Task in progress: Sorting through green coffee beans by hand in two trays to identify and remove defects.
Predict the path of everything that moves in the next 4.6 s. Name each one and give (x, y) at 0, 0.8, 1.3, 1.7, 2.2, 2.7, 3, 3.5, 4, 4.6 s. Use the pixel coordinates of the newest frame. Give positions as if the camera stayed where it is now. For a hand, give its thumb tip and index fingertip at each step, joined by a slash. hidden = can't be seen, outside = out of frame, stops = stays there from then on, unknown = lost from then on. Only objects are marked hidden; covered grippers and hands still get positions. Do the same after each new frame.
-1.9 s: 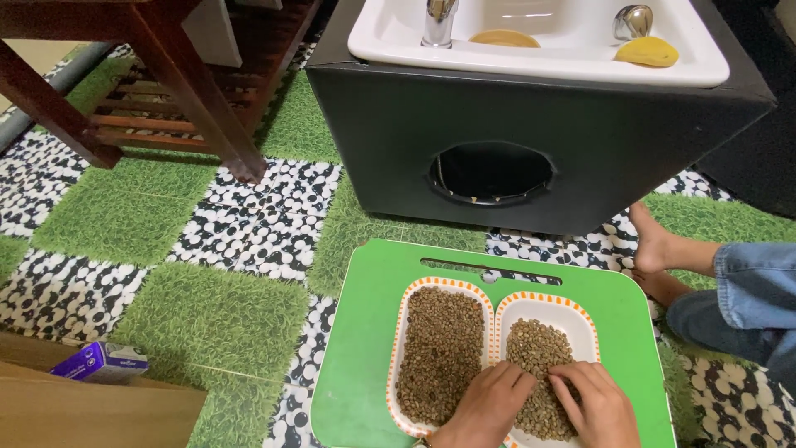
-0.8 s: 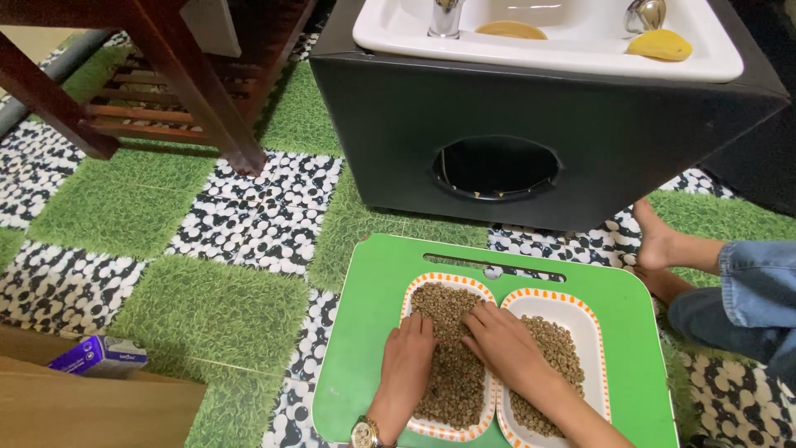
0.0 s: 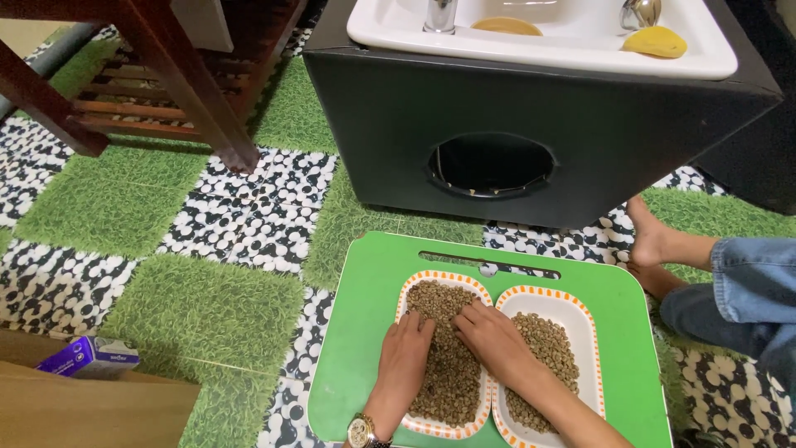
green coffee bean: hidden hidden (458, 330) (479, 351) (506, 369) (553, 349) hidden hidden hidden hidden
left hand: (419, 345)/(428, 330) (420, 344)/(431, 330) (450, 349)/(444, 346) (480, 357)/(477, 351) (498, 379)/(506, 362) (536, 395)/(546, 387) (558, 395)/(546, 389) (463, 359)/(458, 350) (434, 329)/(436, 322) (441, 323)/(452, 316)
right hand: (459, 330)/(458, 325) (465, 335)/(456, 326) (464, 335)/(461, 330) (485, 360)/(482, 351) (510, 380)/(511, 368) (561, 361)/(559, 348) (538, 343)/(537, 332) (477, 304)/(478, 304) (473, 311)/(474, 310) (563, 342)/(558, 332)

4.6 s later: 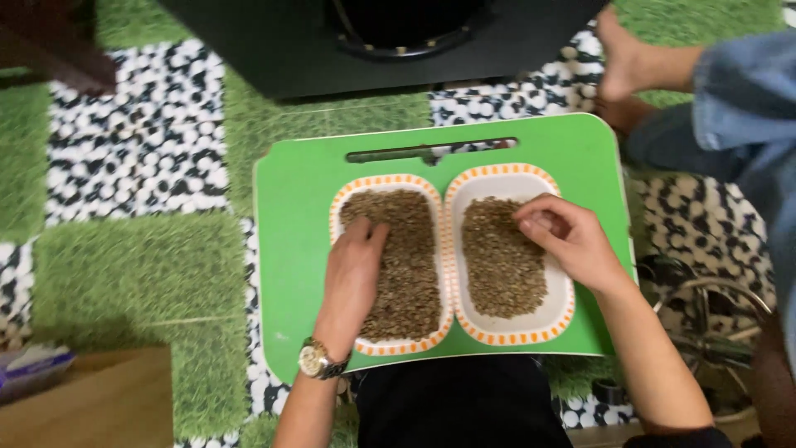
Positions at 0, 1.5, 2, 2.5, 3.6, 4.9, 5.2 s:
green coffee bean: hidden hidden hidden hidden (480, 272) (464, 288) (463, 308)
left hand: (377, 246)/(389, 233) (370, 243)/(376, 242) (367, 246)/(377, 240) (362, 255)/(370, 246) (393, 255)/(401, 250) (402, 279)/(417, 272) (454, 327)/(468, 306)
right hand: (521, 229)/(515, 219) (505, 235)/(505, 227) (481, 240)/(485, 232) (463, 231)/(467, 230) (486, 274)/(486, 267) (466, 291)/(464, 285) (466, 320)/(467, 307)

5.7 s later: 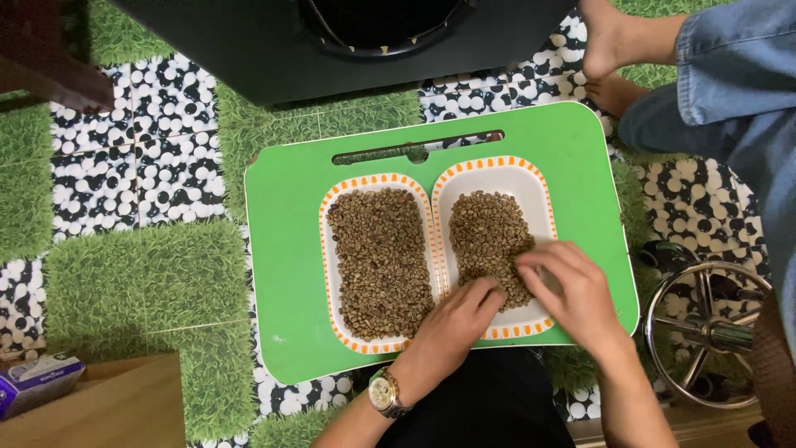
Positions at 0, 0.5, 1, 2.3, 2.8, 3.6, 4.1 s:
left hand: (479, 315)/(499, 296) (429, 296)/(426, 286) (372, 273)/(374, 267) (344, 262)/(361, 237) (347, 260)/(358, 236) (346, 265)/(360, 241) (348, 266)/(361, 241)
right hand: (521, 273)/(519, 262) (467, 233)/(461, 221) (463, 231)/(464, 221) (423, 252)/(421, 249) (390, 242)/(385, 237) (394, 244)/(386, 245) (421, 246)/(413, 240)

